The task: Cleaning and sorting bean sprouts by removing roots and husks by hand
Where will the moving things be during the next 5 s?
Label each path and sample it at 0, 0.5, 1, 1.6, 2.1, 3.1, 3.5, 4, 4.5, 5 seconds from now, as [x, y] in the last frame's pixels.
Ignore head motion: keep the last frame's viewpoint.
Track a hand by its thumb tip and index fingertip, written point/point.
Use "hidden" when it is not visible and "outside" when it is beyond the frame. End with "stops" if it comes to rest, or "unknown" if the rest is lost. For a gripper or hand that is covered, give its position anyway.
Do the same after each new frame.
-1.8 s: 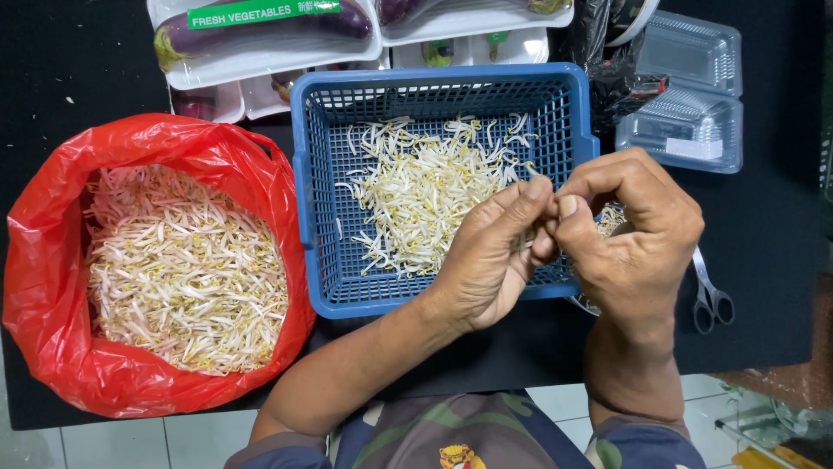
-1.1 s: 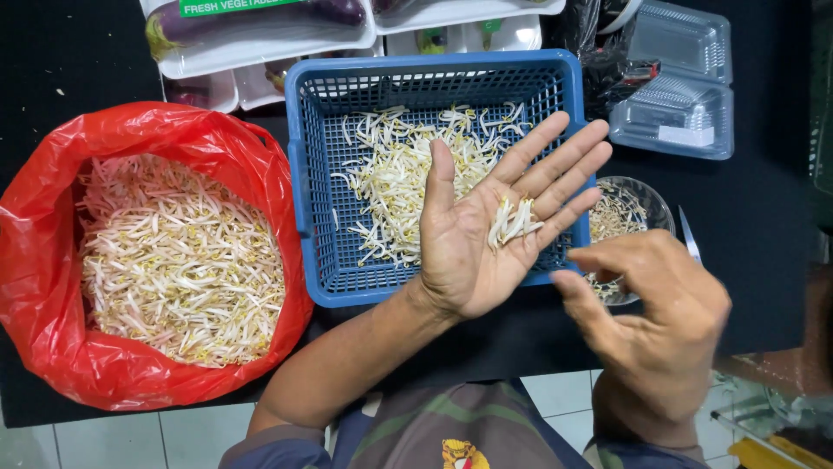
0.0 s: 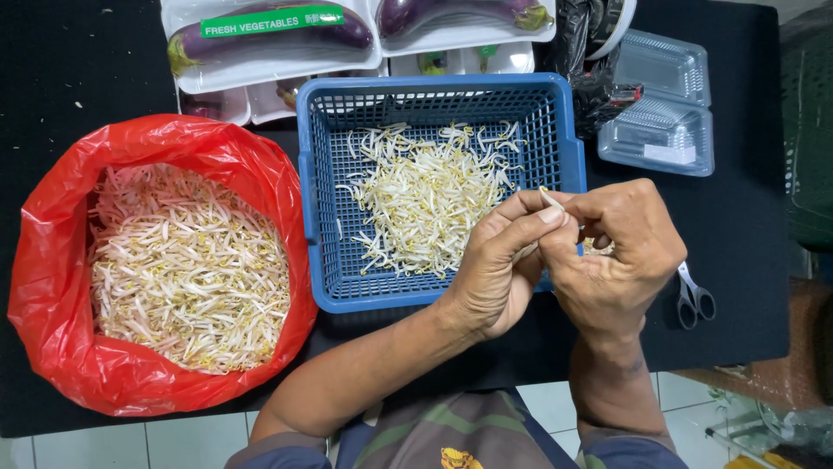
small bunch of bean sprouts: [526, 251] [498, 229] [522, 244] [504, 239] [499, 235] [489, 229] [511, 236] [506, 235] [509, 229] [502, 227]
single bean sprout: hidden hidden hidden [562, 234] [556, 199] hidden hidden hidden hidden hidden
single bean sprout: hidden hidden hidden hidden hidden hidden hidden hidden [562, 200] [542, 192]
left hand: [556, 215]/[559, 208] [457, 153]/[554, 153] [466, 158]/[586, 154] [501, 174]/[570, 170] [543, 200]/[546, 196] [460, 158]/[543, 171] [464, 155]/[575, 157] [477, 157]/[578, 158] [565, 213]/[572, 197] [550, 202]/[554, 199]
right hand: [564, 203]/[562, 218] [641, 218]/[626, 252] [521, 264]/[558, 216] [566, 227]/[571, 225] [561, 200]/[581, 178] [640, 232]/[632, 247] [568, 258]/[574, 238] [524, 244]/[527, 234] [581, 198]/[584, 202] [561, 195]/[568, 204]

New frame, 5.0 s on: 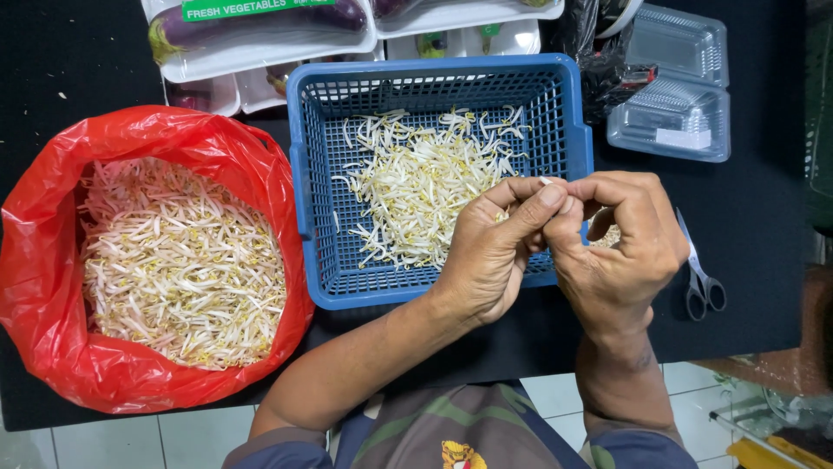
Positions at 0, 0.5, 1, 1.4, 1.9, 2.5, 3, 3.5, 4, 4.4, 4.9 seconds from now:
small bunch of bean sprouts: [503, 220] [496, 217] [512, 226] [509, 229] hidden hidden [519, 230] [521, 239] [508, 232] [498, 226] [487, 219]
single bean sprout: hidden hidden hidden [555, 189] [545, 174] [528, 160] hidden hidden hidden hidden hidden
single bean sprout: hidden hidden hidden hidden hidden hidden hidden [536, 241] [568, 193] [561, 191] hidden
left hand: [554, 194]/[560, 190] [436, 136]/[568, 134] [449, 153]/[567, 144] [516, 190]/[569, 168] [550, 193]/[556, 180] [526, 173]/[540, 177] [455, 149]/[581, 143] [476, 150]/[597, 155] [571, 212]/[579, 191] [568, 208]/[566, 200] [455, 146]/[530, 156]
right hand: [566, 186]/[574, 196] [652, 242]/[655, 230] [505, 253]/[495, 243] [574, 204]/[584, 201] [569, 184]/[573, 190] [602, 200]/[597, 203] [639, 247]/[639, 246] [552, 242]/[559, 221] [589, 201]/[587, 205] [571, 191]/[580, 213] [645, 249]/[665, 226]

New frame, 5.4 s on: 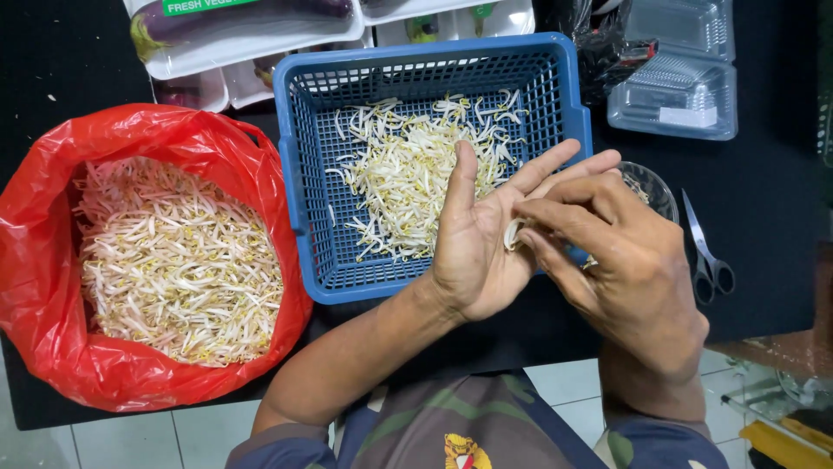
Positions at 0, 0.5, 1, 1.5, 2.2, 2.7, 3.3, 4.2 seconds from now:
small bunch of bean sprouts: [513, 233] [515, 236] hidden hidden [512, 230] [526, 233] [527, 244] hidden
single bean sprout: hidden [552, 196] [573, 180] [560, 185] hidden hidden hidden hidden
left hand: [460, 140]/[583, 144] [539, 187]/[573, 188] [555, 185]/[572, 188] [554, 193]/[571, 177] [520, 164]/[541, 175] [459, 142]/[587, 143] [477, 149]/[593, 163] [557, 189]/[564, 179]
right hand: [528, 227]/[522, 195] [571, 188]/[581, 191] [626, 171]/[606, 179] [564, 187]/[569, 195] [540, 178]/[542, 186] [640, 233]/[642, 227] [540, 237]/[553, 220] [570, 171]/[578, 181]

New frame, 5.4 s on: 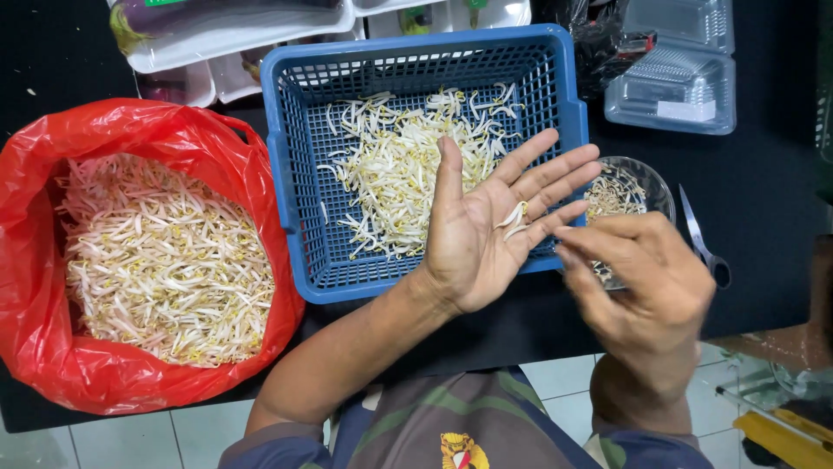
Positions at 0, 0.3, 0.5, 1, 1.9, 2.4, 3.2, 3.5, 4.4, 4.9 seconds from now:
small bunch of bean sprouts: [514, 219] [509, 219] [506, 219] [505, 218] [503, 216] [500, 215] [496, 213] [498, 210] [496, 213] [487, 208]
single bean sprout: hidden hidden [539, 196] [544, 165] hidden hidden hidden hidden hidden hidden
left hand: [443, 135]/[562, 133] [443, 136]/[560, 133] [493, 149]/[554, 141] [546, 173]/[550, 166] [447, 126]/[552, 126] [447, 127]/[552, 127] [459, 128]/[557, 130] [454, 125]/[553, 122] [516, 156]/[555, 155] [500, 157]/[537, 142]
right hand: [560, 244]/[567, 225] [500, 221]/[506, 221] [558, 197]/[566, 199] [567, 174]/[574, 174] [623, 218]/[621, 208] [499, 212]/[500, 206] [510, 211]/[504, 191] [519, 205]/[509, 197] [571, 144]/[574, 132] [561, 137]/[562, 147]

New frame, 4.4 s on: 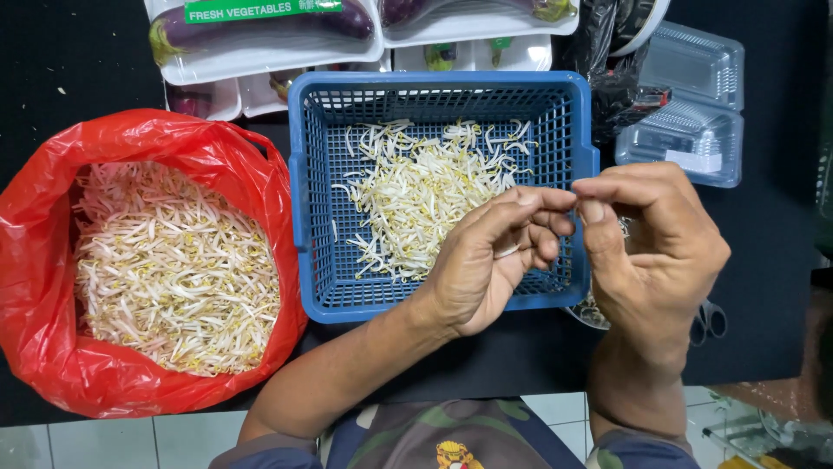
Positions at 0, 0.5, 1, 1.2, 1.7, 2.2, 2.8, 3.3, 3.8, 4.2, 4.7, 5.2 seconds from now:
single bean sprout: hidden [555, 192] [536, 195] [528, 186] hidden hidden hidden hidden hidden hidden hidden hidden
single bean sprout: hidden hidden hidden hidden [517, 262] [510, 256] [565, 225] hidden hidden hidden hidden hidden
left hand: [530, 199]/[567, 200] [515, 199]/[551, 187] [542, 203]/[544, 194] [531, 199]/[532, 195] [479, 170]/[577, 172] [475, 171]/[570, 164] [542, 211]/[575, 218] [568, 225]/[563, 224] [503, 222]/[505, 210] [221, 270]/[174, 214] [222, 261]/[163, 224] [184, 257]/[168, 244]
right hand: [586, 194]/[589, 183] [576, 186]/[576, 195] [551, 193]/[556, 196] [549, 196]/[549, 199] [643, 274]/[652, 261] [527, 253]/[527, 246] [580, 227]/[579, 242] [608, 240]/[601, 263] [666, 270]/[660, 262] [632, 236]/[641, 218] [566, 251]/[580, 214] [578, 234]/[587, 195]

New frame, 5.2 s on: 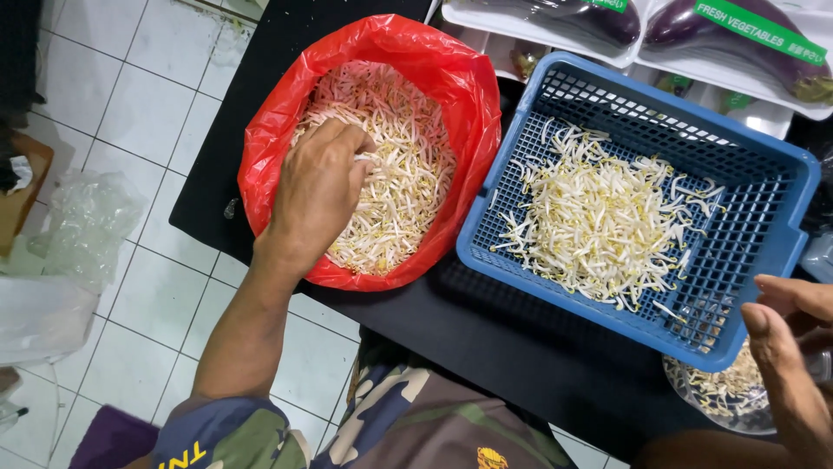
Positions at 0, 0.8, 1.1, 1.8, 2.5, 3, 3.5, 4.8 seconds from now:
large handful of bean sprouts: [363, 154] [356, 168] [359, 173] [369, 165] [447, 180] [652, 221] [670, 252] [659, 248]
left hand: [372, 167]/[370, 151] [346, 155]/[352, 146] [339, 140]/[357, 142] [350, 141]/[363, 105] [399, 127]/[472, 118] [666, 154]/[746, 171] [698, 193]/[757, 220] [703, 200]/[726, 225]
right hand: [742, 312]/[761, 281] [721, 301]/[741, 268] [705, 292]/[718, 264] [681, 283]/[686, 258] [637, 287]/[647, 265] [755, 258]/[790, 233] [722, 260]/[755, 228] [795, 220]/[782, 223]

